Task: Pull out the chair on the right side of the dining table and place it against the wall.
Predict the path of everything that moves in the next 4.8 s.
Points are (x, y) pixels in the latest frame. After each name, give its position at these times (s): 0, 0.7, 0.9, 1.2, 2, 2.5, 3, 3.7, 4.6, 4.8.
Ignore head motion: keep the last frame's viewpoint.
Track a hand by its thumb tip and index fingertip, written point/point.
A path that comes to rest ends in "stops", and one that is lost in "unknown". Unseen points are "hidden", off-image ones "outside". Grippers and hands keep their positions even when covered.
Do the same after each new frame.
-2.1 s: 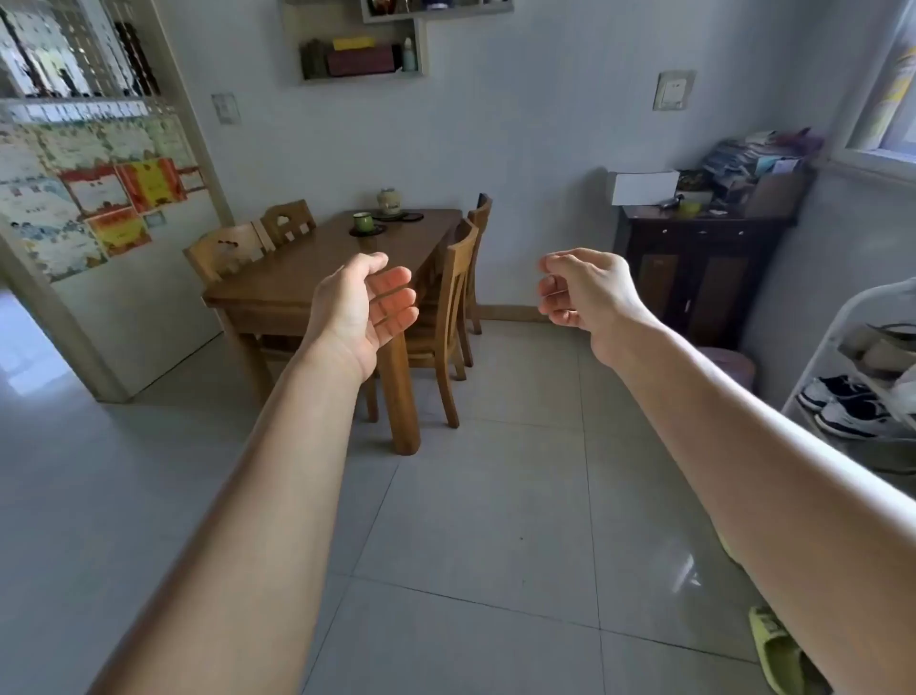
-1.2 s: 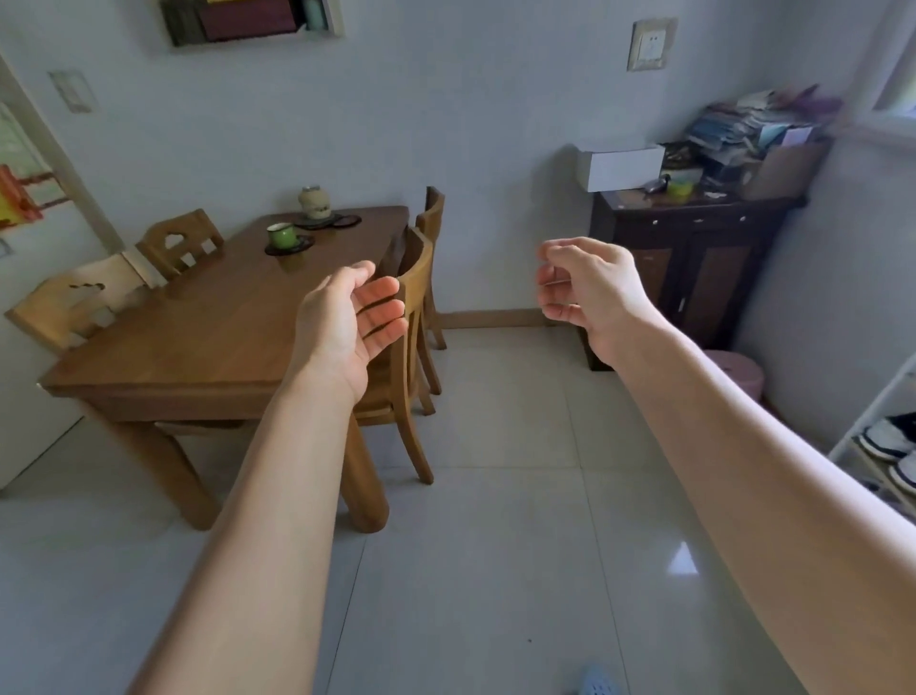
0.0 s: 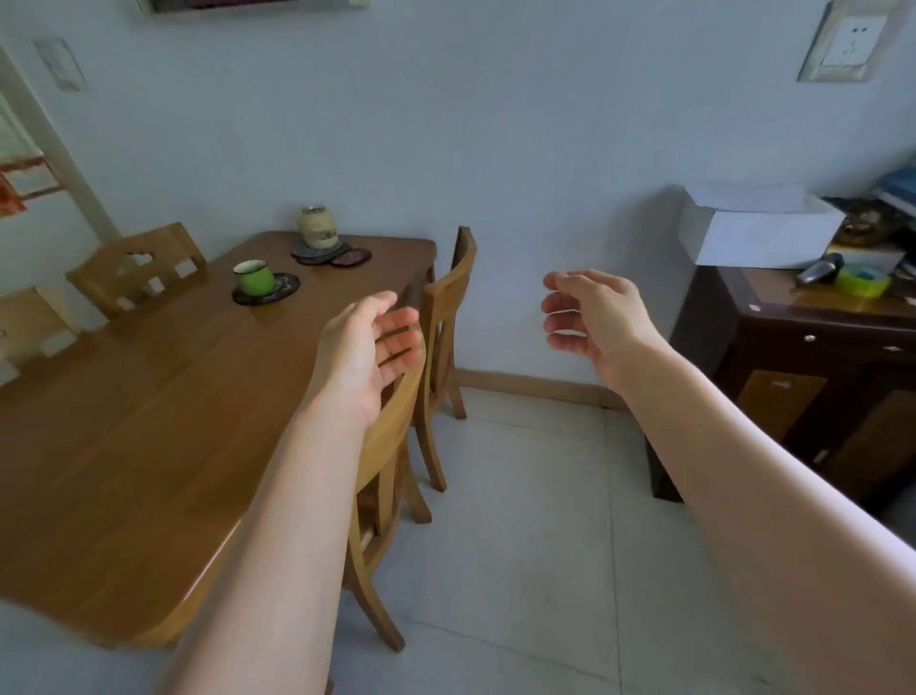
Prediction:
wooden dining chair: (442, 330) (442, 330) (442, 330) (450, 313) (449, 315) (457, 327) (495, 337) (562, 355) (612, 377) (619, 380)
left hand: (387, 297)/(396, 293) (434, 246)/(440, 248) (447, 250)/(453, 252) (437, 270)/(436, 292) (431, 288)/(433, 307) (449, 288)/(449, 302) (507, 287)/(510, 299) (613, 303)/(616, 316) (710, 313)/(706, 327) (721, 313)/(717, 328)
right hand: (555, 280)/(542, 283) (507, 219)/(501, 223) (509, 217)/(503, 221) (487, 231)/(484, 236) (452, 264)/(461, 271) (468, 271)/(472, 274) (524, 268)/(528, 269) (624, 279)/(628, 279) (709, 288)/(715, 285) (720, 289)/(727, 286)

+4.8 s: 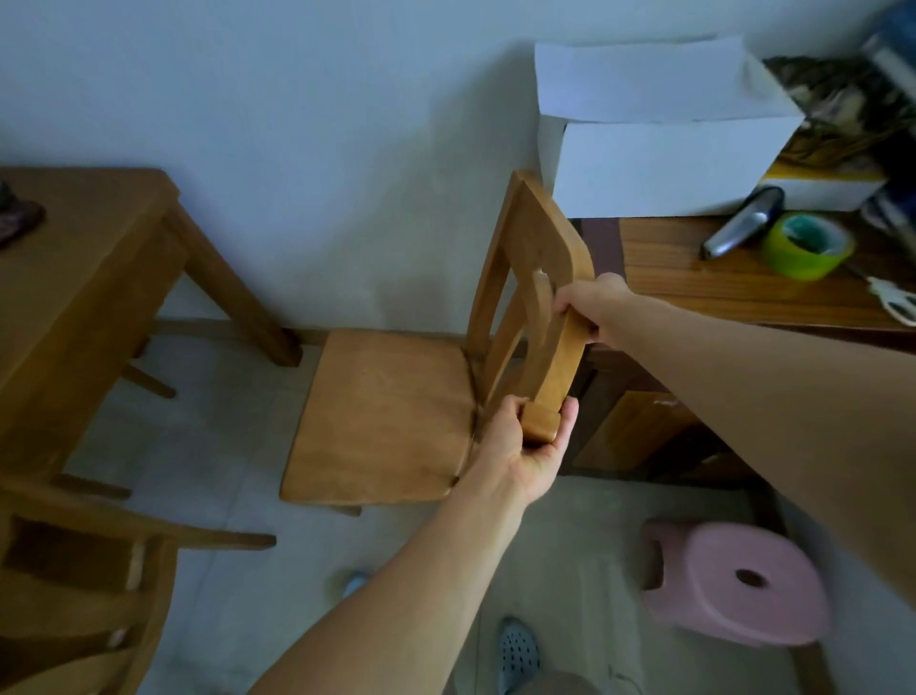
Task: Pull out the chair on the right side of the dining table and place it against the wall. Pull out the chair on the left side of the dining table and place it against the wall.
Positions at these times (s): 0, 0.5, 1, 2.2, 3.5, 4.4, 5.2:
wooden dining chair: (469, 375) (475, 378) (451, 405) stops
wooden dining chair: (72, 595) (72, 595) (72, 595) (104, 614) (205, 627) (264, 645) outside
left hand: (536, 388)/(539, 399) (543, 393)/(554, 409) (500, 409)/(529, 452) outside outside outside outside
right hand: (557, 308)/(573, 294) (565, 307)/(590, 294) (530, 306)/(542, 275) outside outside outside outside

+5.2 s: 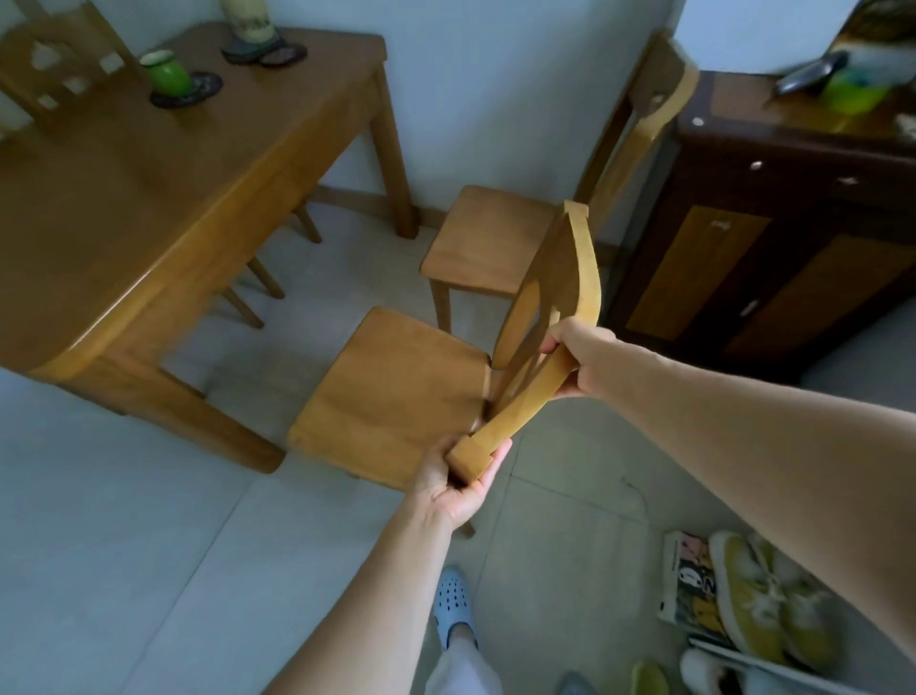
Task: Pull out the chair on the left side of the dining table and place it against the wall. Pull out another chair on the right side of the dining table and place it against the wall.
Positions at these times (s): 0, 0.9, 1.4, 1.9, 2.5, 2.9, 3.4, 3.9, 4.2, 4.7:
wooden dining chair: (544, 229) (544, 229) (544, 229) (544, 229) (544, 229) (544, 229) (544, 229) (544, 229) (544, 229) (569, 212)
wooden dining chair: (472, 394) (524, 421) (550, 447) (581, 492) (590, 484) (604, 524) stops
left hand: (481, 440)/(495, 438) (744, 577)/(679, 519) (747, 648)/(756, 533) outside/(903, 601) (906, 692)/(841, 589) (526, 495)/(520, 452) (396, 359)/(411, 350) (456, 244)/(468, 244) (509, 201)/(516, 209) (601, 176)/(599, 173)
right hand: (542, 356)/(553, 349) (693, 435)/(718, 439) (774, 488)/(791, 486) (892, 567)/(891, 550) (862, 477)/(900, 429) (575, 409)/(577, 388) (487, 368)/(508, 357) (558, 236)/(593, 225) (602, 166)/(639, 159) (644, 117)/(664, 138)

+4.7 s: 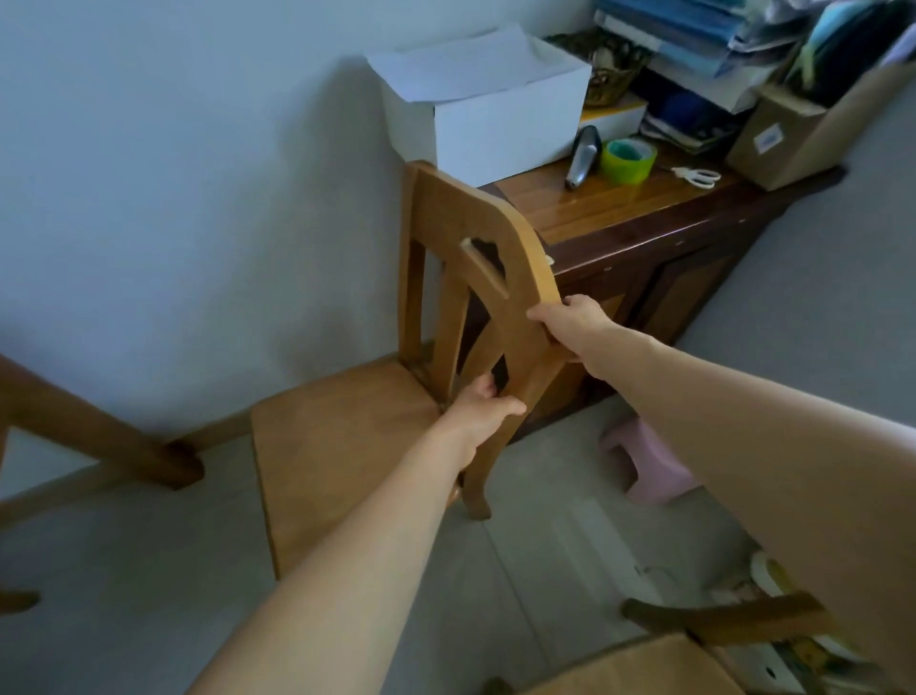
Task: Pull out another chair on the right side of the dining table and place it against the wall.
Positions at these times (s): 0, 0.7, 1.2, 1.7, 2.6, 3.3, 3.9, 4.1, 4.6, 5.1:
wooden dining chair: (422, 380) (438, 395) (464, 447) (501, 479) (569, 462) (601, 453) (613, 456) (612, 454) (603, 447) (603, 447)
left hand: (526, 405)/(492, 378) (516, 439)/(531, 411) (612, 473)/(586, 496) (711, 523)/(660, 531) (852, 510)/(778, 512) (913, 489)/(868, 510) outside/(889, 492) outside/(905, 503) outside outside
right hand: (527, 307)/(550, 309) (535, 361)/(548, 341) (615, 453)/(623, 435) (725, 485)/(727, 462) (875, 472)/(870, 452) outside outside outside outside outside

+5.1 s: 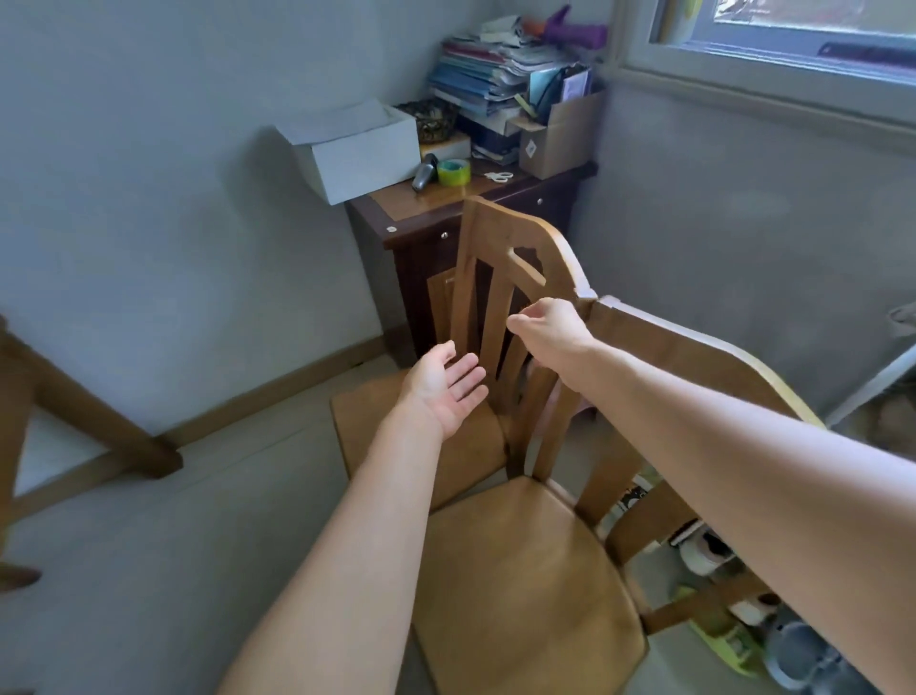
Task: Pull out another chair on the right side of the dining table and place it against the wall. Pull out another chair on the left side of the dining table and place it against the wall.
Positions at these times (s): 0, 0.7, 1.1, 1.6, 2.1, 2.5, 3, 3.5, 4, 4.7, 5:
left hand: (453, 345)/(456, 351) (6, 591)/(68, 557) outside unknown
right hand: (513, 312)/(513, 316) (192, 516)/(201, 505) outside unknown

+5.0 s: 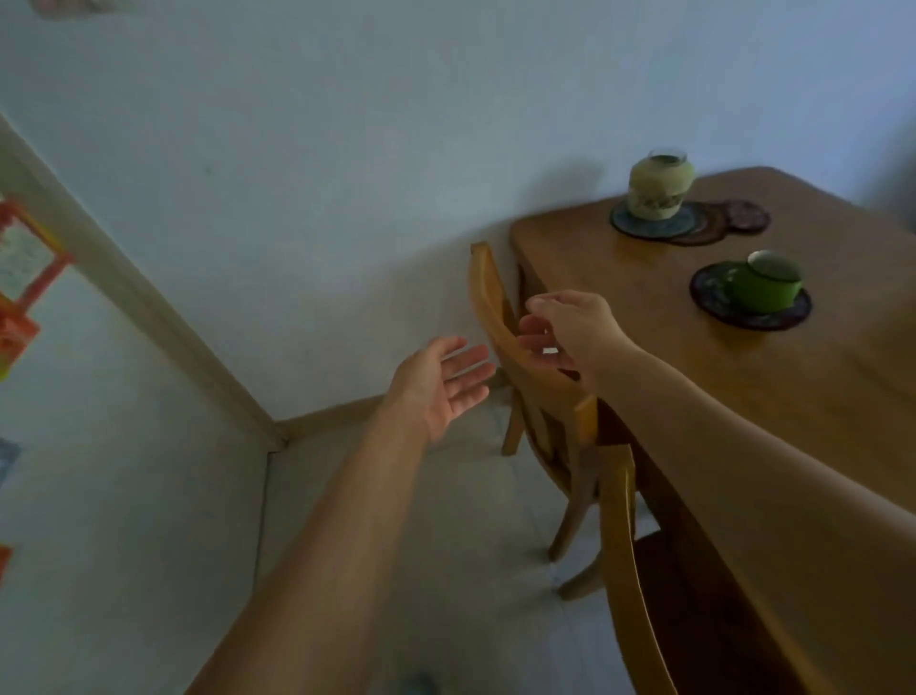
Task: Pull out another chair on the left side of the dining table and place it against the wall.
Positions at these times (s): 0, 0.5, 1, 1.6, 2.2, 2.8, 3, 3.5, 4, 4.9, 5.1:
wooden dining chair: (547, 408) (532, 394) (534, 404) (474, 387) (360, 420) (336, 432) (335, 431) (343, 448) stops
wooden dining chair: (651, 602) (651, 602) (651, 602) (651, 602) (651, 602) (651, 602) (651, 602) (651, 602) (651, 602) outside outside
left hand: (458, 343)/(471, 345) (505, 320)/(506, 328) (517, 335)/(510, 333) (412, 340)/(411, 338) (228, 379)/(228, 374) (176, 395)/(174, 392) (178, 387)/(183, 387) (219, 391)/(224, 381) (549, 608)/(570, 613) outside outside
right hand: (534, 305)/(525, 308) (520, 371)/(527, 366) (530, 379)/(537, 383) (419, 394)/(426, 389) (219, 447)/(226, 440) (157, 463)/(168, 460) (136, 449)/(168, 464) (234, 455)/(232, 476) (549, 597)/(574, 530) outside outside

